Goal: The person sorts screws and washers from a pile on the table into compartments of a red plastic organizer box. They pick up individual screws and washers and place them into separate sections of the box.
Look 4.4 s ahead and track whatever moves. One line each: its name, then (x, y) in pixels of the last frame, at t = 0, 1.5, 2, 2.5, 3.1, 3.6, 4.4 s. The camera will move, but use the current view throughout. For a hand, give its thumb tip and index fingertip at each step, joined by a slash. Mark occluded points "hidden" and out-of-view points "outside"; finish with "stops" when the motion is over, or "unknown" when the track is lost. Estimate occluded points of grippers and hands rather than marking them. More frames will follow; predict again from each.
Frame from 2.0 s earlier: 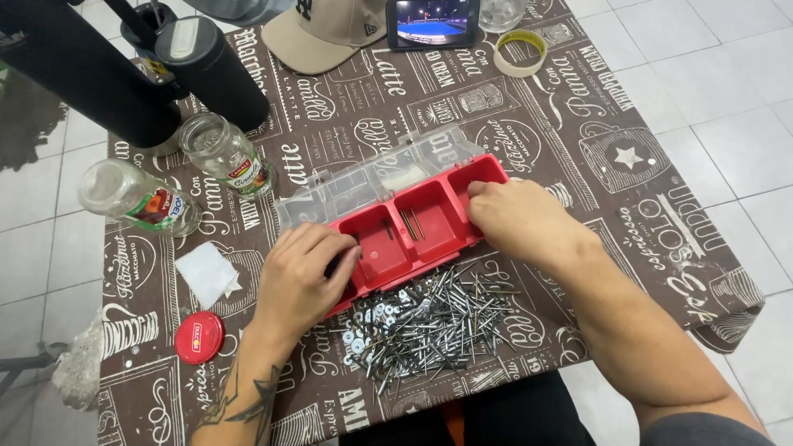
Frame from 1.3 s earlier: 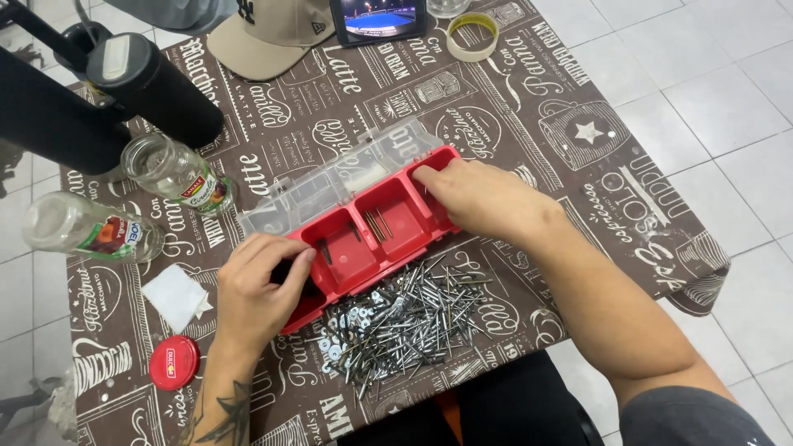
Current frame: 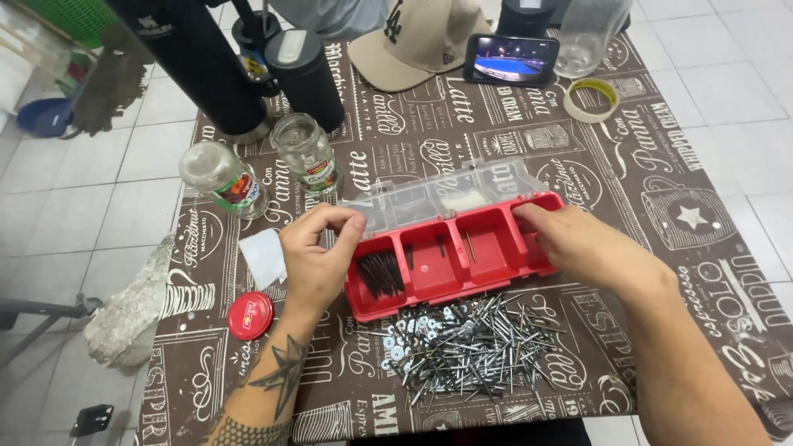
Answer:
short silver nail: hidden hidden hidden (547, 209) (530, 244) stops
left hand: (361, 215)/(365, 223) (356, 231)/(366, 273) (360, 234)/(371, 267) (367, 231)/(375, 268) (365, 237)/(372, 264) (328, 225)/(337, 250) (299, 226)/(310, 251)
right hand: (539, 231)/(505, 232) (445, 341)/(470, 342) (460, 332)/(477, 336) (552, 224)/(548, 225) (555, 213)/(540, 235) (554, 236)/(543, 244) (541, 239)/(532, 233)

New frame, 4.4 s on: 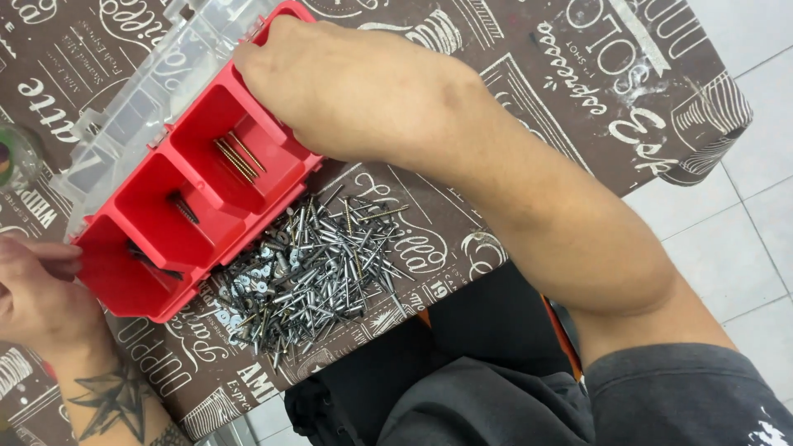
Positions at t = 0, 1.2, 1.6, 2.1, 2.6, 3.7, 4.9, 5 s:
red plastic organizer box with clear lid: (192, 167) (194, 169) (199, 175) (174, 174) (188, 169) (193, 174) (186, 166) (188, 164)
left hand: outside/(70, 252) (17, 231)/(88, 242) (37, 217)/(85, 248) (49, 225)/(67, 266) (52, 213)/(73, 257) (54, 205)/(75, 244) (66, 206)/(74, 250) (65, 204)/(74, 248)
right hand: (288, 99)/(275, 94) (331, 88)/(319, 102) (276, 141)/(302, 120) (281, 116)/(292, 113) (285, 106)/(296, 95) (305, 120)/(309, 116) (290, 95)/(264, 94) (299, 98)/(261, 96)

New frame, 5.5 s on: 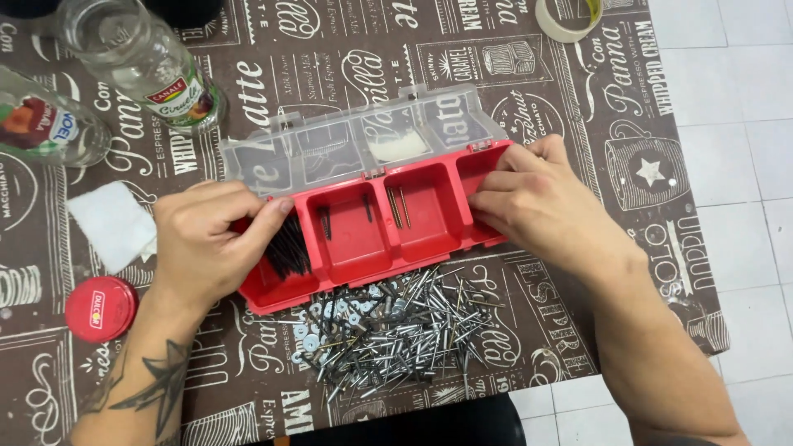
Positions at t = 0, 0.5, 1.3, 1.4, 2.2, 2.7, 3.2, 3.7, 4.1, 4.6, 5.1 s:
left hand: (287, 194)/(262, 233) (284, 201)/(275, 229) (287, 203)/(260, 238) (286, 203)/(261, 238) (286, 205)/(262, 236) (290, 203)/(277, 236) stops
right hand: (477, 218)/(482, 220) (476, 215)/(468, 205) (417, 312)/(431, 300) (420, 317)/(427, 307) (463, 262)/(440, 246) (495, 204)/(497, 206) (494, 208)/(494, 216) (487, 226)/(496, 232) (506, 193)/(484, 199) (482, 221)/(482, 217) (484, 224)/(491, 228)

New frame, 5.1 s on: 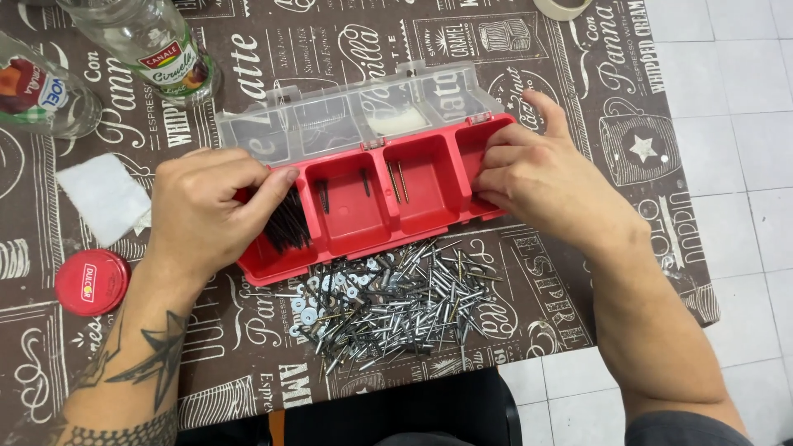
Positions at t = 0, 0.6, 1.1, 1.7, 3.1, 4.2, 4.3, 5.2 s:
short silver nail: hidden hidden hidden hidden hidden (483, 174) (481, 176) (463, 143)
left hand: (294, 168)/(275, 200) (293, 168)/(274, 202) (295, 170)/(274, 205) (294, 170)/(271, 203) (292, 162)/(242, 210) (296, 167)/(266, 206) (296, 167)/(269, 204) (295, 173)/(273, 206)
right hand: (482, 194)/(489, 198) (501, 187)/(489, 188) (500, 185)/(507, 203) (492, 173)/(491, 173) (471, 266)/(445, 288) (487, 168)/(505, 169) (487, 168)/(509, 170) (481, 175)/(467, 159)

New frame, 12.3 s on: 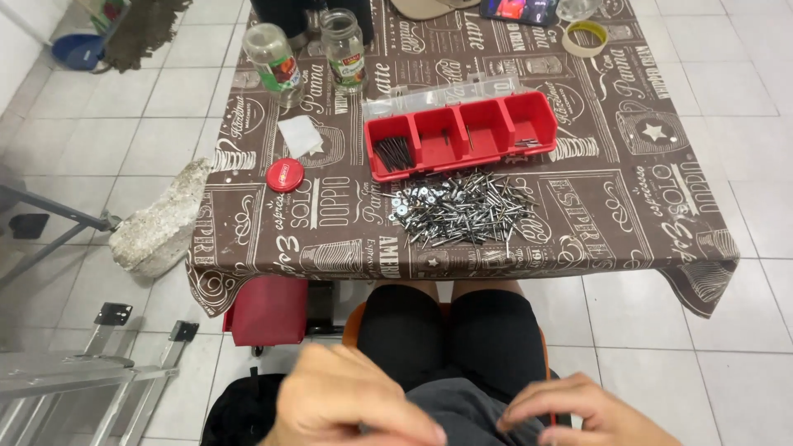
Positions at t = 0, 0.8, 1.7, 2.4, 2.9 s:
red plastic organizer box with clear lid: (458, 126) (458, 126) (463, 121) (459, 108) (459, 108)
left hand: (419, 443)/(437, 432) (394, 58)/(393, 77) (399, 68)/(403, 91) (453, 110)/(438, 129) (467, 150)/(465, 153)
right hand: (534, 438)/(503, 428) (561, 75)/(568, 72) (552, 98)/(548, 89) (471, 207)/(493, 204) (497, 163)/(491, 160)

